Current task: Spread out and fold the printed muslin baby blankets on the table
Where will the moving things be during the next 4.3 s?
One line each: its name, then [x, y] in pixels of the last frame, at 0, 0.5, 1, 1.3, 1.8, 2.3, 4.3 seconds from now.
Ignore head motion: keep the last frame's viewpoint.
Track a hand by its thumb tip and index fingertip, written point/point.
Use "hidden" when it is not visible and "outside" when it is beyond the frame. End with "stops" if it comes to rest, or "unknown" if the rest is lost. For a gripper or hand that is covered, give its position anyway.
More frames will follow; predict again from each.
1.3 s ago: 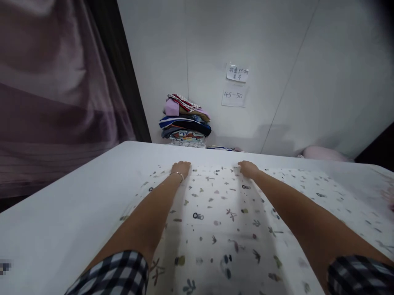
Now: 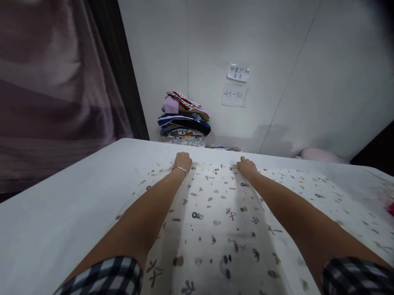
white printed muslin blanket: [235, 228] [236, 225] [237, 226] [235, 210] [236, 217] [234, 216] [241, 212]
left hand: [189, 162]/[191, 163] [187, 154]/[185, 152] [190, 162]/[187, 155] [188, 150]/[183, 146] [188, 163]/[184, 154] [142, 170]/[140, 167] [162, 155]/[159, 150]
right hand: [241, 167]/[238, 167] [238, 162]/[239, 160] [236, 165]/[239, 160] [235, 155]/[238, 151] [230, 162]/[234, 157] [223, 183]/[222, 175] [165, 241]/[168, 214]

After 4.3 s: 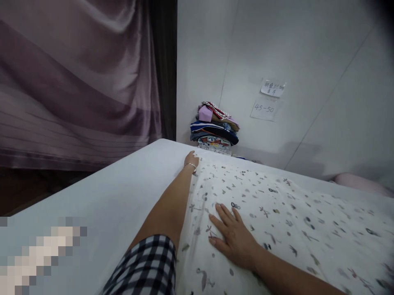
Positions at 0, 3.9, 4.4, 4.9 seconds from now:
white printed muslin blanket: [278, 231] [294, 235] [267, 224] [287, 227]
left hand: [198, 157]/[195, 152] [289, 270]/[280, 240] unknown
right hand: [212, 241]/[210, 216] outside [367, 212]/[370, 211] [376, 209]/[378, 209]

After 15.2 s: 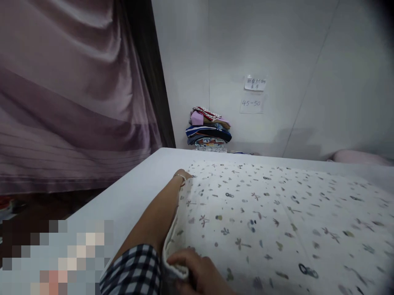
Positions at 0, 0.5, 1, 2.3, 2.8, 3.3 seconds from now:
white printed muslin blanket: [283, 219] [320, 231] [363, 245] [393, 254] outside outside

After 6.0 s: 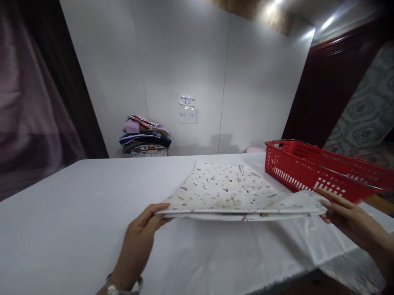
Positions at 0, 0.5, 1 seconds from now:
white printed muslin blanket: [229, 188] [218, 194] hidden
left hand: [163, 213]/[168, 208] [156, 176]/[155, 171] unknown
right hand: [321, 204]/[317, 192] [292, 167]/[291, 164] unknown

